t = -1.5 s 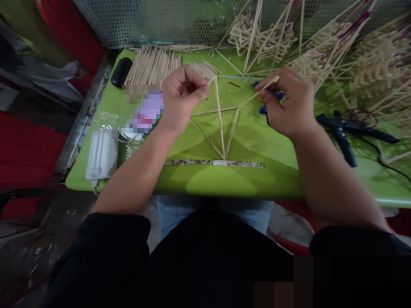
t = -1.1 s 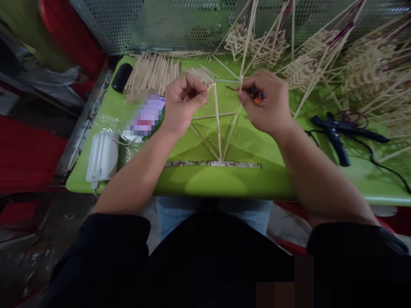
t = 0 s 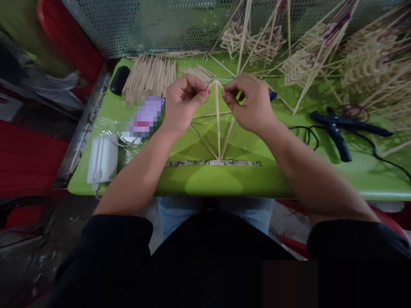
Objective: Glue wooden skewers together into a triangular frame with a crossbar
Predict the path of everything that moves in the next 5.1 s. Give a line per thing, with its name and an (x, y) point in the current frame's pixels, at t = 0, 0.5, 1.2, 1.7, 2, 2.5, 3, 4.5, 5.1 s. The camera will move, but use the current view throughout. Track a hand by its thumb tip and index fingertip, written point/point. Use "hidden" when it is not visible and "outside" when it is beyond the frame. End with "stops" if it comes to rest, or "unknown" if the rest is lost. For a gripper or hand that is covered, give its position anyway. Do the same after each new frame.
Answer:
left hand: (207, 93)/(200, 91) (209, 95)/(200, 92) (206, 95)/(200, 90) (211, 90)/(204, 90) (210, 94)/(209, 87) (209, 97)/(211, 86) (210, 96)/(213, 88) (213, 95)/(216, 90) (214, 98)/(218, 68)
right hand: (217, 94)/(221, 99) (218, 94)/(223, 100) (218, 95)/(225, 100) (214, 94)/(216, 94) (208, 97)/(216, 89) (204, 102)/(212, 91) (204, 106)/(212, 90) (204, 109)/(214, 86) (204, 108)/(216, 90)

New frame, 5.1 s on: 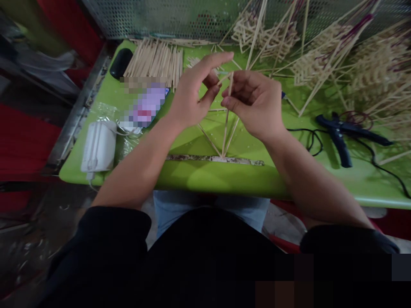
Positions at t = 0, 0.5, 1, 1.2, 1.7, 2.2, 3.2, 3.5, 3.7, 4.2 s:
left hand: (224, 90)/(231, 59) (223, 87)/(229, 76) (230, 73)/(230, 72) (228, 76)/(231, 71) (230, 74)/(232, 71) (229, 76)/(229, 68) (233, 78)/(236, 71) (230, 73)/(231, 74) (227, 78)/(230, 75) (227, 77)/(233, 74)
right hand: (214, 100)/(227, 82) (213, 101)/(224, 80) (213, 100)/(225, 80) (212, 99)/(224, 82) (212, 100)/(225, 86) (215, 100)/(223, 81) (237, 104)/(251, 66) (255, 84)/(261, 83) (233, 122)/(237, 115) (232, 107)/(237, 106)

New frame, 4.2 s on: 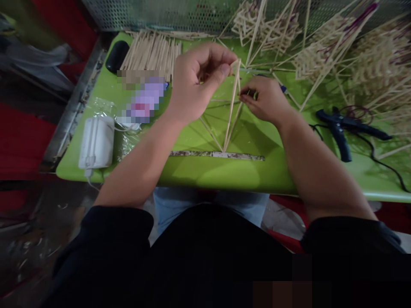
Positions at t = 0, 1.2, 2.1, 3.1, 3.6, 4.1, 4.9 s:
wooden skewer pyramid frame: (227, 108) (228, 82) (224, 109) (218, 103) (215, 98) (209, 86) (204, 66)
blue hot glue gun: (282, 88) (282, 88) (282, 88) (282, 88) (282, 88) (289, 76) (300, 55)
left hand: (229, 68)/(235, 66) (195, 98)/(190, 100) (201, 76)/(200, 86) (200, 62)/(195, 77) (196, 68)/(192, 80) (196, 68)/(184, 81) (185, 63)/(179, 74)
right hand: (233, 102)/(237, 101) (235, 99)/(243, 99) (258, 82)/(258, 82) (260, 78)/(262, 74) (288, 58)/(288, 61) unknown

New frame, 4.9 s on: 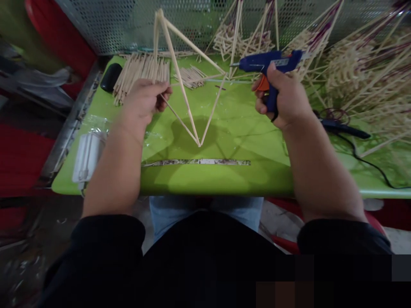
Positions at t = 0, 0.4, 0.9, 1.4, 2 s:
blue hot glue gun: (270, 68) (265, 75) stops
right hand: (265, 60)/(260, 84) (258, 61)/(257, 96) (257, 65)/(262, 93) (257, 66)/(265, 91) (256, 68)/(263, 91)

